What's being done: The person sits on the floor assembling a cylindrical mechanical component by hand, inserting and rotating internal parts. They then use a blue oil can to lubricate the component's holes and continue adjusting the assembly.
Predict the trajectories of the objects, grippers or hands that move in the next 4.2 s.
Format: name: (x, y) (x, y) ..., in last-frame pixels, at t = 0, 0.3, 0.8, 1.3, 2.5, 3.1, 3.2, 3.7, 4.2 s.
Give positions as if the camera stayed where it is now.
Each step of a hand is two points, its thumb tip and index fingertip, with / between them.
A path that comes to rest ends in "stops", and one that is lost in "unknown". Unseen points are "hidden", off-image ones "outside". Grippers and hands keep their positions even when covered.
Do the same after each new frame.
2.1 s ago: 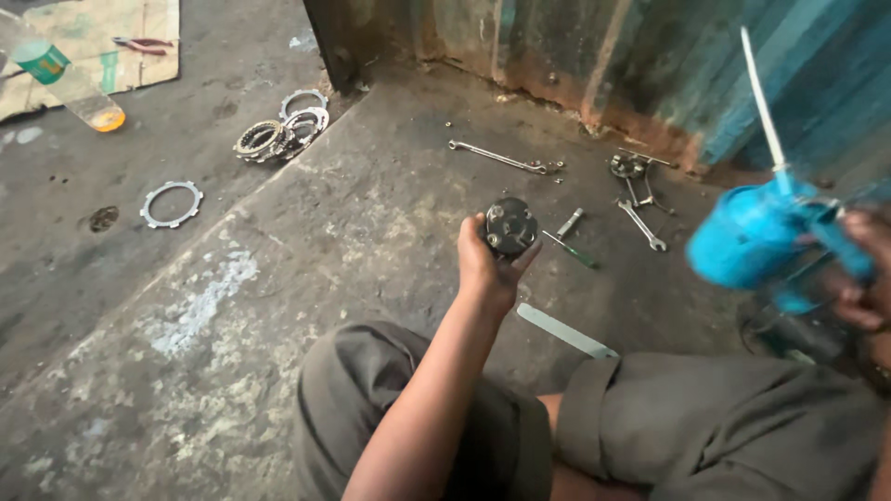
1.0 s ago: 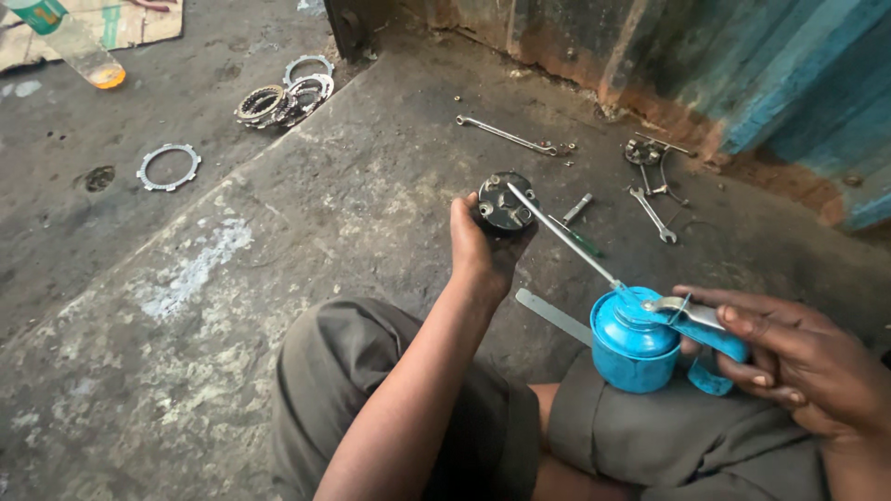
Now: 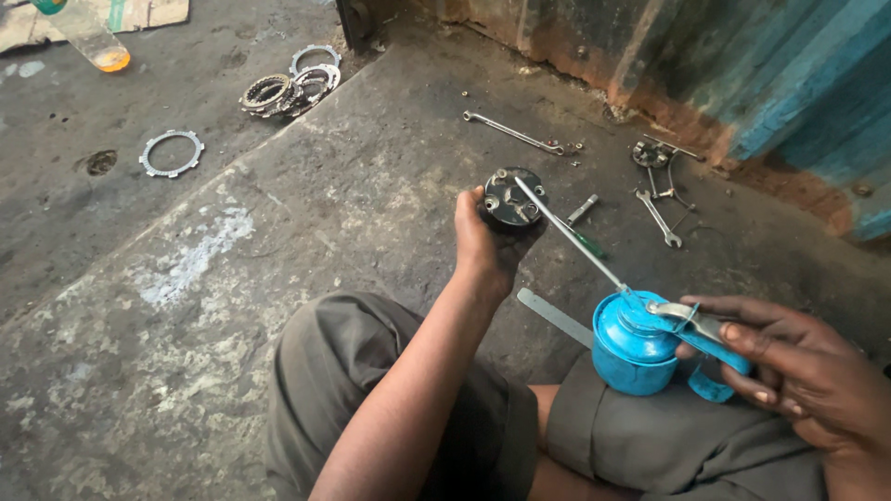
right hand: (731, 329)/(693, 305) (729, 330)/(693, 307) (722, 328)/(690, 304) (730, 332)/(688, 309) (720, 346)/(728, 341) (716, 347)/(743, 348) (716, 346)/(742, 348) (728, 339)/(747, 338) (743, 333)/(731, 330)

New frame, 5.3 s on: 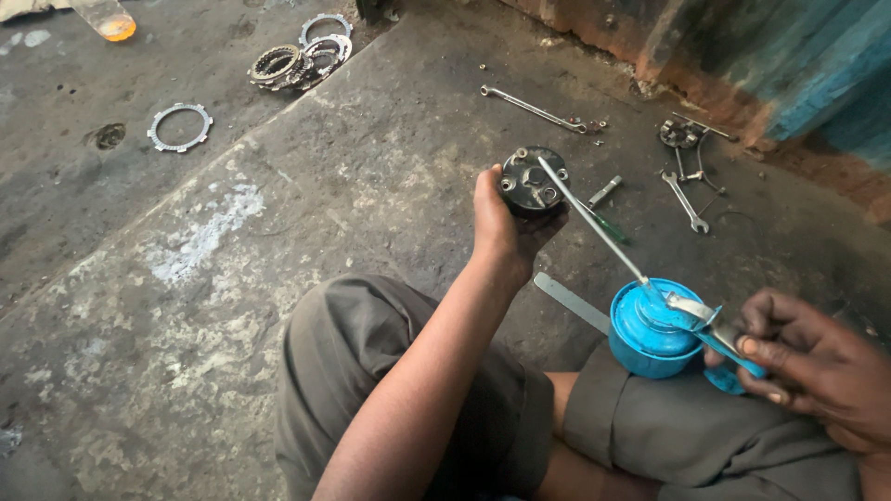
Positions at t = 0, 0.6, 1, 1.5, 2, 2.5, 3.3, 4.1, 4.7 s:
black cylindrical mechanical component: (533, 181) (532, 180) (530, 182) (536, 186) (519, 218) (511, 250) stops
blue oil can: (657, 327) (656, 324) (656, 326) (665, 322) (673, 326) (630, 333) (625, 336) (640, 337) (631, 339)
left hand: (495, 167)/(540, 172) (496, 166)/(533, 170) (495, 164)/(531, 167) (519, 175)/(526, 178) (533, 208)/(511, 190) (542, 163)/(533, 154) (553, 168)/(536, 154) (561, 173)/(546, 160) (565, 170)/(548, 150)
right hand: (746, 335)/(752, 336) (749, 337)/(735, 312) (741, 339)/(733, 309) (762, 319)/(737, 297) (765, 318)/(724, 291) (721, 329)/(676, 302) (707, 350)/(691, 300) (726, 342)/(704, 336) (705, 372)/(690, 343)

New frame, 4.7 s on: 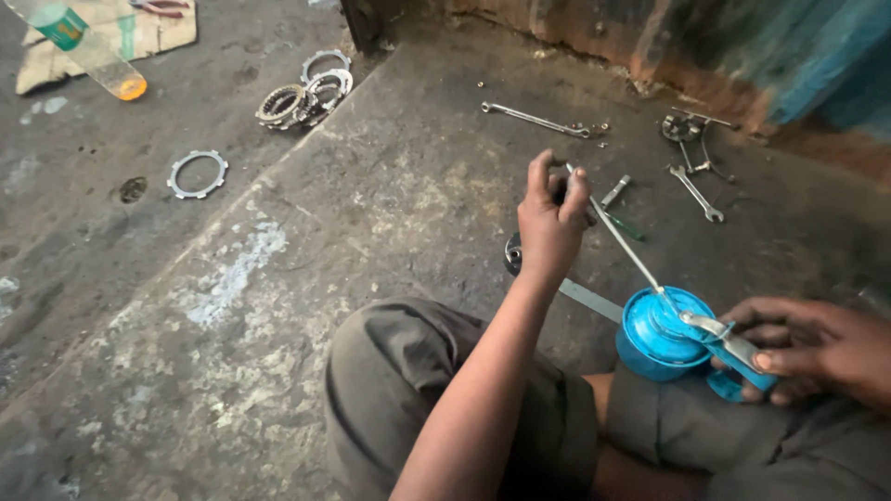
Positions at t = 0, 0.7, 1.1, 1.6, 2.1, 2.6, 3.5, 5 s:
black cylindrical mechanical component: (519, 255) (519, 255) (543, 258) (558, 240) (586, 164) (588, 161) (578, 170) (592, 183)
blue oil can: (665, 333) (682, 320) (682, 323) (684, 329) (674, 332) (672, 332) (700, 292) hidden
left hand: (581, 175)/(562, 157) (535, 169)/(505, 156) (546, 245)/(516, 217) (574, 257)/(540, 217) (600, 191)/(549, 138) (599, 188)/(551, 138) (591, 193)/(545, 142) (534, 151)/(575, 145)
right hand: (747, 359)/(727, 331) (807, 303)/(754, 314) (805, 310)/(772, 310) (805, 334)/(754, 312) (792, 340)/(748, 321) (788, 342)/(746, 320) (834, 275)/(785, 266) (632, 260)/(612, 179)

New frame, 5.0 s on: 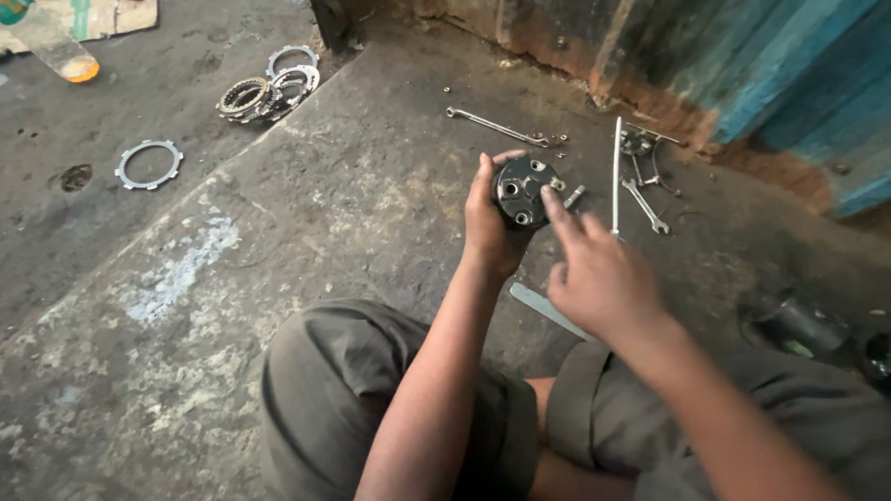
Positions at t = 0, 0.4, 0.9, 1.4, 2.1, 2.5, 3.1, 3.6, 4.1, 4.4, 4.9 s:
black cylindrical mechanical component: (526, 192) (514, 194) (512, 194) (508, 196) (521, 201) (524, 202) (526, 205) (529, 209) (520, 204) stops
left hand: (480, 158)/(519, 155) (468, 166)/(504, 158) (470, 169)/(502, 160) (467, 169)/(500, 159) (491, 170)/(517, 163) (488, 166)/(519, 161) (498, 171)/(526, 166) (502, 174)/(532, 172) (486, 177)/(515, 168) (479, 176)/(509, 167) (482, 174)/(518, 171)
right hand: (567, 267)/(549, 189) (559, 281)/(541, 195) (548, 281)/(531, 199) (541, 283)/(525, 201) (558, 275)/(547, 190) (545, 275)/(544, 185) (558, 267)/(542, 191) (561, 269)/(545, 193) (533, 281)/(540, 187) (527, 288)/(523, 199) (558, 277)/(547, 188)

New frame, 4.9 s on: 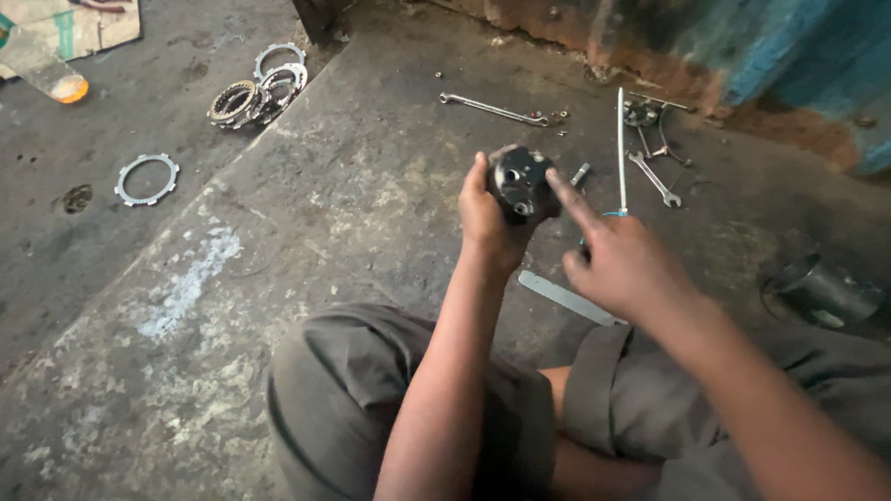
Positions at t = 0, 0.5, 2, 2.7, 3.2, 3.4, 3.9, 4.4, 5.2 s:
black cylindrical mechanical component: (521, 185) (512, 180) (485, 182) (481, 181) (489, 185) (496, 189) stops
blue oil can: (618, 230) (618, 230) (607, 266) (703, 270) (712, 266) (727, 271) (725, 269) (727, 257) (717, 279)
left hand: (482, 158)/(519, 151) (471, 165)/(506, 149) (416, 173)/(465, 144) (413, 167)/(466, 140) (420, 159)/(481, 140) (426, 158)/(489, 142) stops
right hand: (568, 260)/(550, 167) (579, 253)/(550, 168) (631, 193)/(624, 199) (789, 187)/(756, 190) (809, 197)/(779, 193) (826, 199)/(789, 195) (821, 198)/(792, 195) (850, 193)/(812, 196) (830, 216)/(808, 209)

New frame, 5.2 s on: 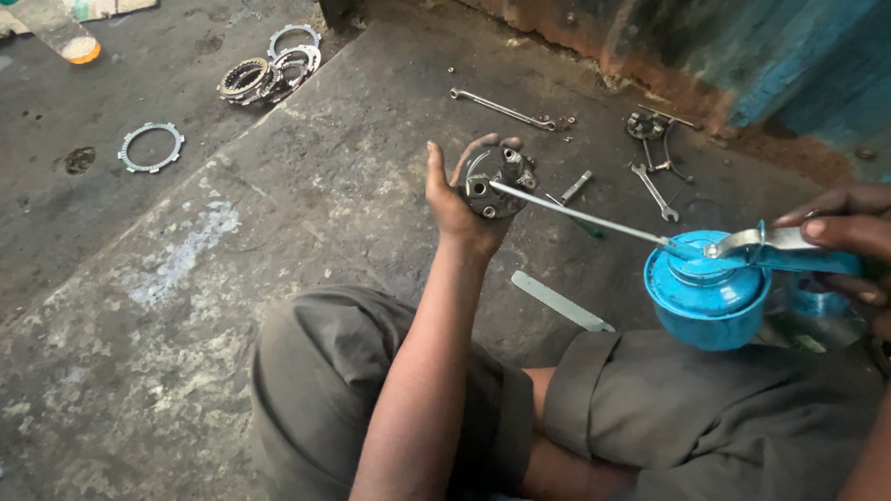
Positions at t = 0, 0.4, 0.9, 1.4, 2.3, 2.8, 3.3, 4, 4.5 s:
black cylindrical mechanical component: (497, 182) (497, 182) (500, 181) (499, 181) (507, 185) (541, 191) (530, 202) (549, 214) (553, 215)
blue oil can: (707, 289) (707, 287) (708, 290) (703, 288) (663, 246) (681, 268) stops
left hand: (425, 146)/(492, 137) (425, 149)/(492, 139) (428, 151)/(493, 140) (428, 152)/(494, 139) (443, 161)/(507, 153) (476, 158)/(538, 157) (473, 161)/(537, 168) (504, 155)/(554, 176) (510, 158)/(559, 183)
right hand: (824, 238)/(804, 229) (820, 223)/(838, 206) (815, 224)/(825, 218) (802, 226)/(803, 230) (717, 205)/(709, 217) (654, 225)/(642, 177) (583, 240)/(541, 192) (597, 248)/(552, 194) (600, 248)/(556, 211)

